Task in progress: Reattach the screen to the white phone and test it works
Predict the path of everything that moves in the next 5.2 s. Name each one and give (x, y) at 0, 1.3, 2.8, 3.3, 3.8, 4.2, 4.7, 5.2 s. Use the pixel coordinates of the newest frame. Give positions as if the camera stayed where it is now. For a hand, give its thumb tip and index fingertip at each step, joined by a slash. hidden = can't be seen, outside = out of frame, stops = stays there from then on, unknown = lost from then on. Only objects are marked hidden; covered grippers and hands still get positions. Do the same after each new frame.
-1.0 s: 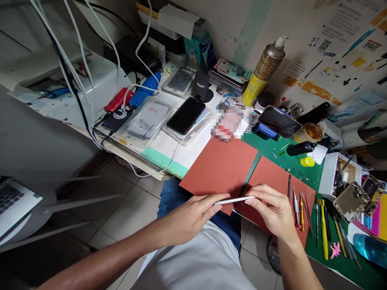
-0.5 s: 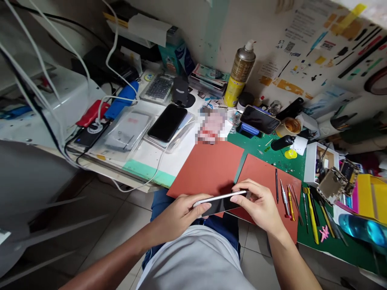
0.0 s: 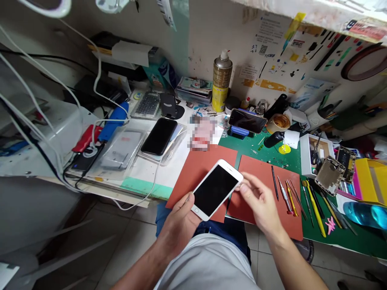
white smartphone: (216, 190) (206, 190) (214, 189) (215, 191) (217, 194) (205, 192) (208, 189) (209, 188)
left hand: (192, 192)/(204, 184) (210, 190)/(214, 188) (199, 182)/(199, 177) (197, 180)/(201, 177) (180, 167)/(201, 163) (186, 164)/(207, 154) (189, 167)/(214, 160) (197, 173)/(221, 170)
right hand: (238, 188)/(236, 176) (224, 201)/(213, 195) (235, 201)/(230, 200) (235, 203)/(231, 202) (234, 207)/(231, 203) (205, 218)/(206, 213) (209, 214)/(206, 210) (209, 214)/(206, 207)

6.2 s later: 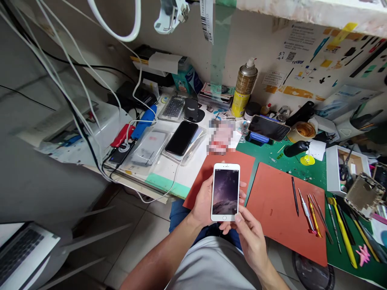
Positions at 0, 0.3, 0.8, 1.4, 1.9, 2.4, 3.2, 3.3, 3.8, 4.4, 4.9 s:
white smartphone: (226, 193) (226, 193) (226, 195) (227, 195) (227, 196) (228, 195) (227, 195) (228, 196) (231, 200) (230, 195) (229, 189)
left hand: (216, 174)/(237, 175) (217, 175)/(236, 174) (217, 178)/(231, 169) (218, 176)/(239, 179) (218, 177)/(238, 175) (219, 178)/(245, 188) (217, 177)/(242, 183) (219, 178)/(240, 180) (222, 181)/(234, 173) (222, 179)/(238, 176) (221, 175)/(239, 175)
right hand: (238, 215)/(226, 210) (229, 223)/(223, 213) (229, 223)/(223, 212) (230, 224)/(225, 214) (230, 224)/(225, 213) (232, 225)/(226, 213) (250, 225)/(248, 218) (248, 225)/(243, 217) (239, 219)/(238, 208) (239, 217)/(238, 206) (244, 223)/(241, 222)

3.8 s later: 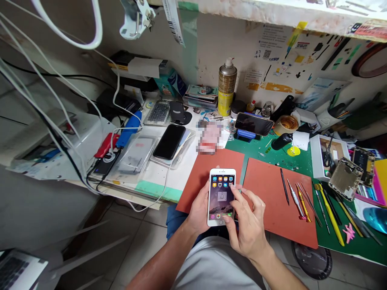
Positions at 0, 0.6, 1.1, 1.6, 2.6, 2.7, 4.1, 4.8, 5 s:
white smartphone: (221, 197) (220, 193) (219, 187) stops
left hand: (211, 180)/(223, 171) (211, 178)/(228, 173) (210, 174)/(228, 172) stops
right hand: (229, 214)/(228, 204) (230, 212)/(228, 202) (236, 218)/(231, 217) (227, 225)/(222, 220) (219, 220)/(218, 209) (218, 216)/(219, 204) (218, 211)/(219, 199) (226, 216)/(221, 213) (212, 227)/(207, 214)

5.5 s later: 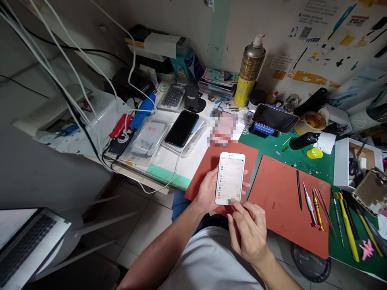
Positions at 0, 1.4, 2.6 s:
right hand: (232, 217)/(230, 215) (227, 208)/(229, 197) (233, 209)/(231, 202)

